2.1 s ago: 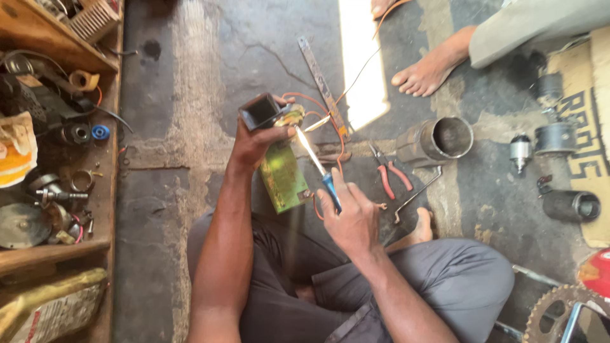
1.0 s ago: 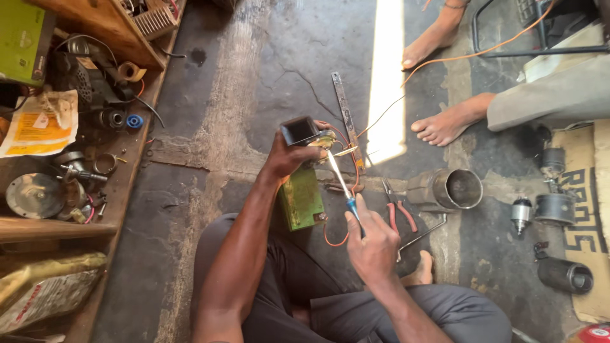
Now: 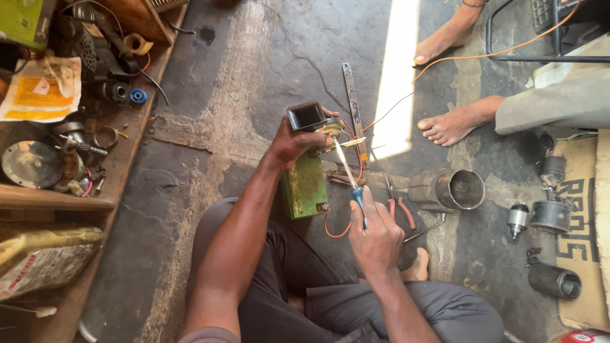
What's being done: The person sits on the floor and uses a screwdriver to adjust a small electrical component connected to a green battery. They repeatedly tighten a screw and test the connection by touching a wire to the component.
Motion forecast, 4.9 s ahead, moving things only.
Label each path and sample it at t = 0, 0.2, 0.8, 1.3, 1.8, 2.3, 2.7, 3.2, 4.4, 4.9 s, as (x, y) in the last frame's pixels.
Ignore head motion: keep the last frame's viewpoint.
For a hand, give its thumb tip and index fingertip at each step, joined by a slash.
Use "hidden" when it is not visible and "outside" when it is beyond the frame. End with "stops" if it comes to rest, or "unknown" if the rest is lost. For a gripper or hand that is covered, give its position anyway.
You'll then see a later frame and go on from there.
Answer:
blue-handled screwdriver: (356, 189) (356, 191) (355, 192) (354, 191) (352, 194) (351, 196) (352, 193) (350, 194) (355, 192) (369, 192)
right hand: (354, 204)/(365, 188) (353, 205)/(365, 189) (369, 200)/(357, 202) (352, 206)/(364, 192) (354, 207)/(361, 191) (365, 206)/(352, 205) (353, 207)/(363, 193) (355, 206)/(349, 196) (366, 203)/(354, 195) (379, 205)/(367, 195)

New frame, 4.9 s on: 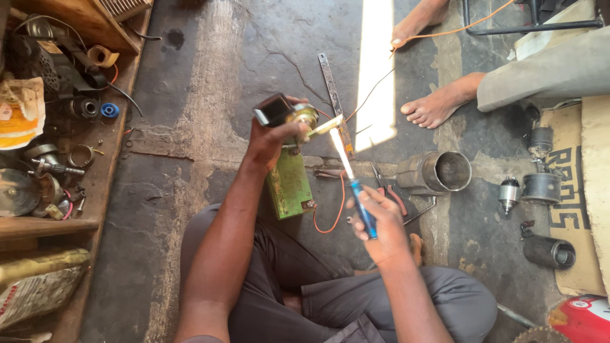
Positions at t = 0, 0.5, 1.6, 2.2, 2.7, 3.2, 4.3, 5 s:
brass and black vehicle horn: (291, 115) (281, 121) (263, 213) (299, 179) (292, 186) (291, 190) (301, 186) (298, 190)
blue-handled screwdriver: (354, 183) (390, 170) (366, 268) (369, 288) (365, 201) (353, 226) hidden (348, 224)
short orange wire: (340, 208) (340, 208) (312, 246) (324, 234) (339, 227) (323, 225) (311, 246) (311, 254)
left hand: (301, 128)/(299, 103) (274, 114)/(280, 98) (243, 203)/(256, 191) (263, 170)/(303, 157) (254, 185)/(300, 170) (250, 200)/(288, 168) (294, 195)/(279, 161) (295, 211)/(275, 158)
right hand: (364, 194)/(353, 186) (394, 185)/(377, 178) (320, 242)/(323, 238) (322, 234)/(329, 225) (370, 208)/(374, 198) (358, 219)/(358, 205) (331, 215)/(335, 212) (328, 220)/(324, 215)

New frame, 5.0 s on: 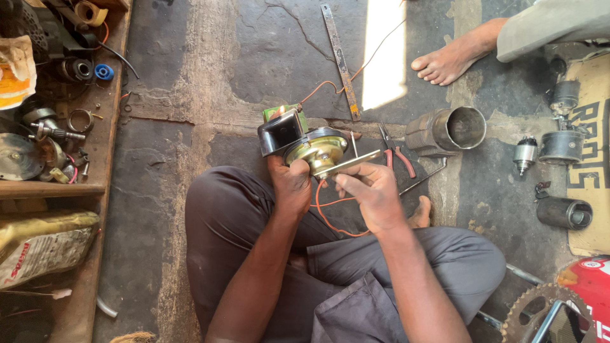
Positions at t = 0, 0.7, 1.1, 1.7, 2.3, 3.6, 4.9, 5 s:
short orange wire: (321, 212) (320, 208) (322, 209) (327, 204) (315, 199) (330, 195) (333, 181) (331, 173)
left hand: (305, 169)/(283, 115) (281, 152)/(273, 111) (273, 138)/(310, 130) (305, 150)/(298, 130) (261, 143)/(302, 133) (303, 162)/(293, 136) (292, 141)/(284, 130) (299, 143)/(283, 131)
right hand: (338, 178)/(334, 174) (336, 176)/(333, 168) (341, 172)/(337, 167) (345, 174)/(347, 169) (329, 176)/(332, 170) (327, 174)/(325, 164) (339, 175)/(342, 179) (329, 183)/(335, 186)

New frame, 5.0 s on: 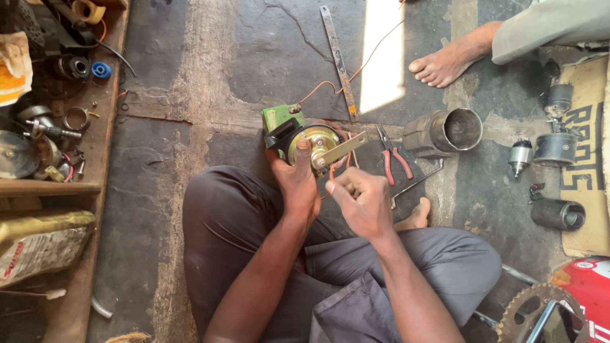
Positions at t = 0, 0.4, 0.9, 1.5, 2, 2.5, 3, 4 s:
brass and black vehicle horn: (309, 147) (280, 133) (275, 134) (296, 137) (291, 134) (297, 142) (324, 179) (330, 195)
blue-handled screwdriver: (356, 163) (356, 163) (356, 163) (366, 176) (355, 177) (390, 156) hidden hidden
short orange wire: (333, 174) (336, 197) (344, 197) stops
left hand: (302, 143)/(285, 131) (269, 137)/(250, 125) (254, 126)/(254, 118) (287, 126)/(280, 115) (289, 126)/(278, 115) (288, 131)/(283, 121) (310, 163)/(348, 138) (316, 178)/(361, 162)
right hand: (331, 184)/(337, 188) (337, 188)/(343, 188) (393, 165)/(401, 161) (382, 154)/(389, 155) (426, 143)/(415, 132) (468, 159)/(442, 120) (371, 192)/(379, 144) (414, 173)/(413, 155)

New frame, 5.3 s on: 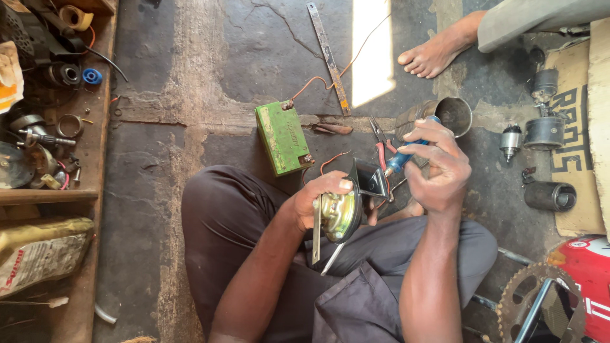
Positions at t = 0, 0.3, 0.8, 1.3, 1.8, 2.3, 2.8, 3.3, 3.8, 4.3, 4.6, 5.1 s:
brass and black vehicle horn: (344, 206) (352, 210) (347, 197) (346, 197) (357, 208) (356, 193) (349, 175) (354, 179) (353, 180) (344, 172) stops
blue-handled screwdriver: (387, 174) (392, 179) (380, 174) (370, 169) (390, 174) (420, 176) (452, 186) (434, 187) (438, 188) (422, 186) (438, 184) (424, 185)
left hand: (347, 186)/(374, 195) (355, 190)/(379, 197) (347, 175)/(361, 194) (348, 175)/(357, 192) (362, 191)/(363, 198) (362, 176)/(363, 177) (360, 165)/(338, 159) (366, 170)/(332, 161) (365, 168)/(333, 163) (354, 159)/(329, 156) (360, 165)/(344, 160) (358, 164)/(343, 157)
right hand: (412, 162)/(406, 150) (414, 145)/(414, 134) (398, 142)/(407, 121) (379, 147)/(381, 124) (408, 140)/(418, 116) (443, 136)/(448, 124) (554, 189)/(519, 168) (528, 218)/(504, 184) (532, 217)/(507, 185) (473, 181)/(432, 186) (509, 185)/(455, 188) (479, 185)/(434, 184)

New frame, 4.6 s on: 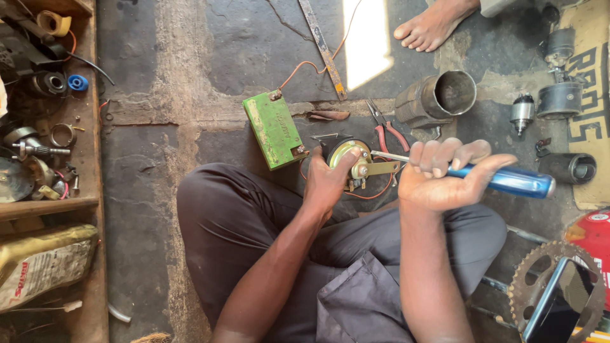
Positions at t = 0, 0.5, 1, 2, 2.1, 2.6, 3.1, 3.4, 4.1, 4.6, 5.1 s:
brass and black vehicle horn: (347, 160) (343, 158) (338, 155) (340, 161) (340, 161) (338, 164) (335, 158) (329, 166) (332, 244) (335, 238) (334, 238)
blue-handled screwdriver: (438, 167) (423, 169) (400, 164) (421, 178) (420, 177) (420, 175) (418, 174) (407, 190) (385, 266) (391, 259) (389, 253)
left hand: (355, 151)/(340, 147) (353, 151)/(338, 144) (346, 147)/(338, 139) (350, 161)/(348, 158) (349, 162)/(347, 160) (348, 166)/(340, 165) (346, 159)/(342, 150) (337, 165)/(333, 158) (336, 221)/(336, 225) (334, 216)/(335, 220) (335, 216)/(336, 221)
right hand: (516, 163)/(456, 169) (481, 166)/(434, 167) (424, 166)/(497, 123) (540, 207)/(488, 193) (538, 206)/(487, 194) (532, 197)/(482, 187) (538, 203)/(489, 187) (524, 244)/(502, 225) (465, 318)/(447, 293) (483, 313)/(463, 287) (468, 310)/(434, 267)

